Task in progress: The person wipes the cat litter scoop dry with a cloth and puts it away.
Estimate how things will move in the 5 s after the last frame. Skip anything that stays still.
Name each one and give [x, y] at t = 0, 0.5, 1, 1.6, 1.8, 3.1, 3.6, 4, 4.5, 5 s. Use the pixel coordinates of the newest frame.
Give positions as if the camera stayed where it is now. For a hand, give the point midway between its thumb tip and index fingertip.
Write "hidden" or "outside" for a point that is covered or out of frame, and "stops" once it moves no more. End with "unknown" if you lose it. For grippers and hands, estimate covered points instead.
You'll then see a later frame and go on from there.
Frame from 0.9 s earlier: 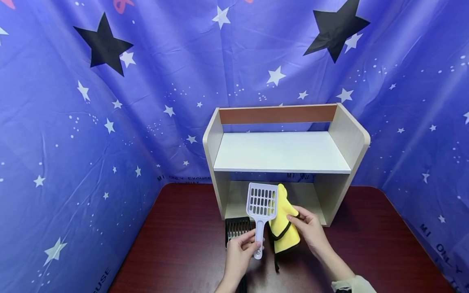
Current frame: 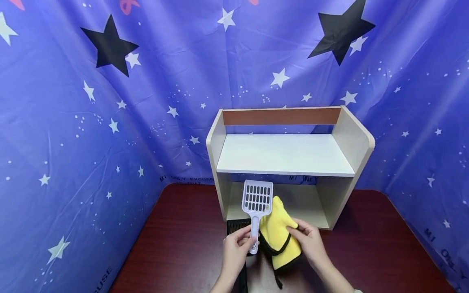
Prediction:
light lavender litter scoop: [256, 208] [265, 215] [264, 212] [262, 208] [256, 204] [234, 164] [233, 152] stops
yellow cloth with black trim: [280, 234] [289, 222] [285, 228] [277, 239] [279, 233] hidden [299, 238] [301, 240] stops
left hand: [259, 233] [266, 242] [266, 238] [264, 234] [259, 229] [235, 190] [236, 173] [237, 162] [237, 161] [236, 166]
right hand: [288, 225] [295, 214] [291, 223] [281, 230] [287, 227] unknown

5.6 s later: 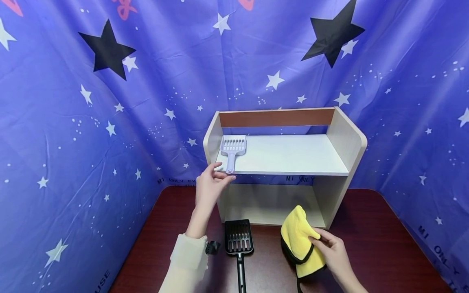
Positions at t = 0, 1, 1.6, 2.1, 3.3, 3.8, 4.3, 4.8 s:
black litter scoop: [239, 245] [239, 245] [239, 245] [240, 244] [250, 233] [253, 229] [258, 240] [262, 245]
yellow cloth with black trim: [301, 241] [301, 242] [302, 244] [301, 244] [302, 234] [294, 244] [284, 242] [283, 244]
left hand: [231, 170] [224, 235] [237, 262] [244, 266] [242, 251] [242, 245] [253, 249] [259, 252]
right hand: [312, 236] [310, 237] [310, 238] [310, 238] [312, 229] [302, 232] [290, 220] [288, 226]

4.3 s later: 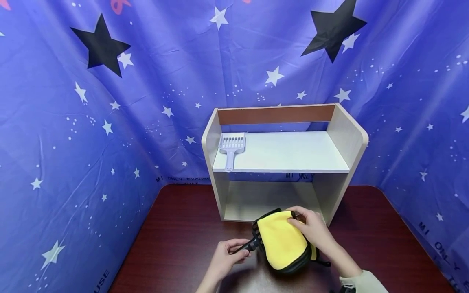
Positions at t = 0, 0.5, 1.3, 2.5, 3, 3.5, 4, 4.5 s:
yellow cloth with black trim: [284, 240] [284, 242] [285, 241] [282, 235] [284, 235] [286, 234] [298, 227] [309, 209]
left hand: [253, 248] [259, 251] [261, 253] [260, 247] [264, 249] [260, 250] [251, 248] [246, 249]
right hand: [290, 218] [288, 225] [293, 222] [290, 220] [292, 218] [297, 216] [309, 211] [318, 204]

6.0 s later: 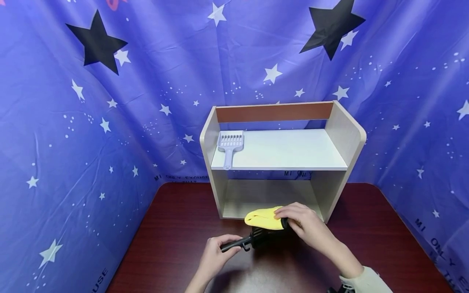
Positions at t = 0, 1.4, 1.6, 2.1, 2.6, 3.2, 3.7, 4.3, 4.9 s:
black litter scoop: [261, 236] [264, 235] [264, 235] [263, 234] [262, 233] [272, 238] [272, 241] [265, 236] [258, 231]
yellow cloth with black trim: [268, 219] [272, 213] [269, 216] [273, 216] [288, 221] [288, 219] [277, 224] [288, 222] [295, 229]
right hand: [286, 220] [285, 210] [282, 217] [289, 218] [300, 217] [297, 210] [290, 222] [299, 223] [305, 225]

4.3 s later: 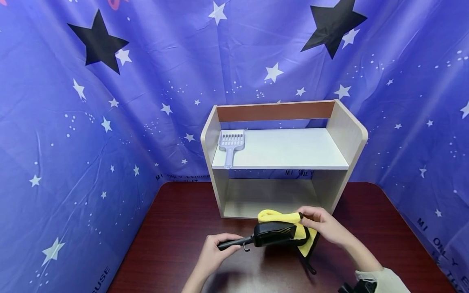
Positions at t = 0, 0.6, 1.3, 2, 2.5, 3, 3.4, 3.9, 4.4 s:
black litter scoop: [266, 235] [259, 230] [267, 236] [271, 242] [270, 242] [265, 238] [260, 232] [250, 217] [254, 214]
yellow cloth with black trim: [289, 221] [296, 228] [289, 219] [277, 225] [280, 225] [290, 225] [297, 230] [291, 223] [285, 215]
left hand: [245, 245] [239, 241] [246, 246] [248, 249] [248, 249] [244, 246] [239, 242] [234, 232] [245, 233]
right hand: [300, 222] [306, 224] [299, 217] [290, 225] [293, 227] [300, 227] [305, 229] [304, 218] [292, 214]

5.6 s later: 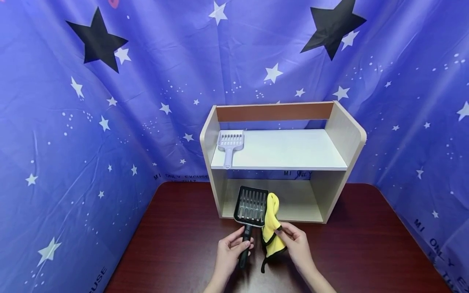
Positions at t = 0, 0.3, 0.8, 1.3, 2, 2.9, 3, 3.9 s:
black litter scoop: [250, 215] [251, 213] [248, 215] [249, 214] [257, 216] [255, 212] [255, 211] [258, 208]
yellow cloth with black trim: [272, 226] [271, 226] [269, 227] [267, 228] [283, 212] [277, 228] [276, 229] [276, 234]
left hand: [250, 236] [253, 235] [252, 236] [251, 234] [257, 237] [257, 232] [258, 232] [260, 228]
right hand: [278, 230] [276, 233] [269, 234] [266, 234] [291, 211] [284, 228] stops

